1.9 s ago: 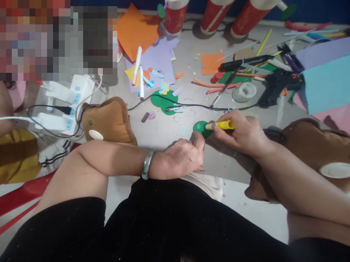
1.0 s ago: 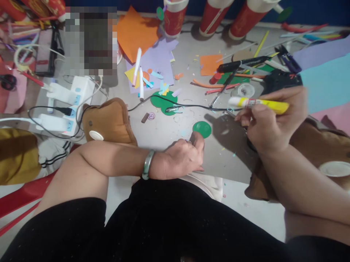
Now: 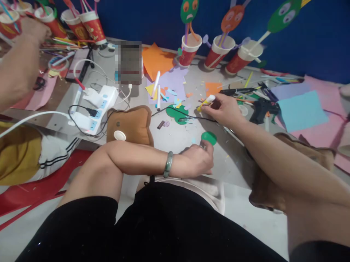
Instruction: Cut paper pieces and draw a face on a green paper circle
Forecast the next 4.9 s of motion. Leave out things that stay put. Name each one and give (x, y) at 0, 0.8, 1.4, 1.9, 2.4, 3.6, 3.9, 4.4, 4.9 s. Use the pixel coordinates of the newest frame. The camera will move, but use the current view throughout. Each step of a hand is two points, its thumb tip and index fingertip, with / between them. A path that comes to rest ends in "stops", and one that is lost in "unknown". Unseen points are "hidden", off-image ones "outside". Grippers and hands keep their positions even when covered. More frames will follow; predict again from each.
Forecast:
small light blue paper oval: hidden hidden hidden (194, 139) (193, 137) (212, 130) (209, 130) (206, 132) (205, 134)
right hand: (201, 107)/(205, 106) (210, 73)/(212, 71) (179, 99)/(180, 99) (196, 134)/(194, 135) (196, 137)/(192, 137) (207, 131)/(208, 124) (205, 134)/(206, 127) (202, 135)/(204, 127) (201, 136)/(204, 127)

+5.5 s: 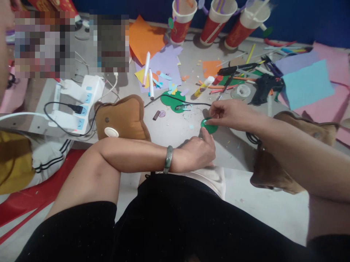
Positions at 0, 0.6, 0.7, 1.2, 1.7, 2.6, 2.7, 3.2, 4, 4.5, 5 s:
small light blue paper oval: (191, 126) (191, 126) (191, 126) (191, 126) (192, 125) (219, 122) (218, 122) (215, 123) stops
right hand: (202, 120)/(209, 117) (217, 125)/(207, 122) (217, 125)/(206, 123) (207, 122)/(201, 123) (191, 125)/(192, 128) (213, 122)/(221, 118) (212, 123)/(219, 118) (210, 124)/(217, 126) (207, 122)/(217, 125) (208, 123)/(217, 125) (220, 124)/(218, 124)

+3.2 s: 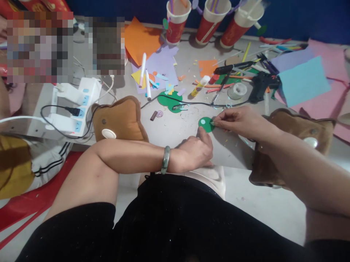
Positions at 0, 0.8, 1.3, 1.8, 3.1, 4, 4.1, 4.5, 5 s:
right hand: (207, 123)/(214, 125) (205, 122)/(214, 124) (205, 122)/(214, 124) (217, 123)/(215, 123) (213, 129)/(202, 123) (225, 96)/(222, 92) (225, 95)/(223, 92) (219, 91)/(220, 93) (215, 121)/(204, 123)

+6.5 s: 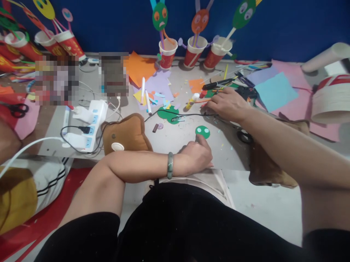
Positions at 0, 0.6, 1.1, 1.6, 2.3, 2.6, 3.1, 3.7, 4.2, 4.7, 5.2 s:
black pen with clear barrel: (209, 101) (239, 132) (236, 128) (237, 130) (239, 133) (235, 132) (230, 131) (229, 131) (231, 131) stops
left hand: (211, 163)/(202, 140) (211, 164)/(204, 144) (206, 157)/(204, 139) (205, 156)/(201, 140) (206, 163)/(201, 140) stops
right hand: (209, 103)/(211, 109) (224, 136)/(231, 138) (217, 132)/(217, 131) (211, 133)/(210, 132) (211, 134)/(211, 133) (209, 134)/(209, 133) (208, 134)/(208, 134) (207, 134)/(208, 134) (208, 133)/(208, 134) stops

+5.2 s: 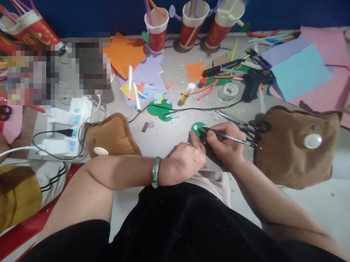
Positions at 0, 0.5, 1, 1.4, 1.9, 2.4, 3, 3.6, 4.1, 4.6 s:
black pen with clear barrel: (229, 137) (242, 136) (237, 137) (239, 136) (238, 135) (241, 136) (242, 136) (242, 136) (244, 138) (235, 141)
right hand: (207, 131)/(209, 131) (218, 128)/(221, 130) (216, 129)/(217, 133) (216, 128)/(219, 132) (216, 128)/(220, 131) (217, 128)/(221, 132) (219, 129)/(222, 132) (219, 128)/(223, 131) (220, 128)/(225, 130) (211, 133)/(215, 132)

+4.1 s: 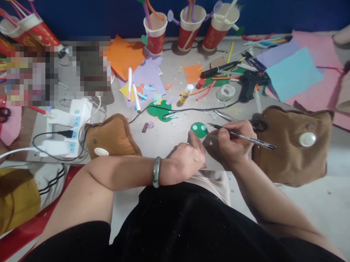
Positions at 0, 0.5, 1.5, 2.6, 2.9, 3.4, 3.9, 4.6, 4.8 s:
black pen with clear barrel: (242, 137) (233, 140) (225, 144) (224, 144) (225, 144) (224, 144) (224, 141) (222, 143) (219, 144)
right hand: (218, 128)/(224, 129) (210, 132)/(213, 132) (204, 136)/(207, 137) (204, 136)/(206, 137) (205, 136)/(207, 137) (205, 135)/(206, 136) (206, 133)/(204, 132) (204, 134)/(203, 134) (203, 133)/(203, 134)

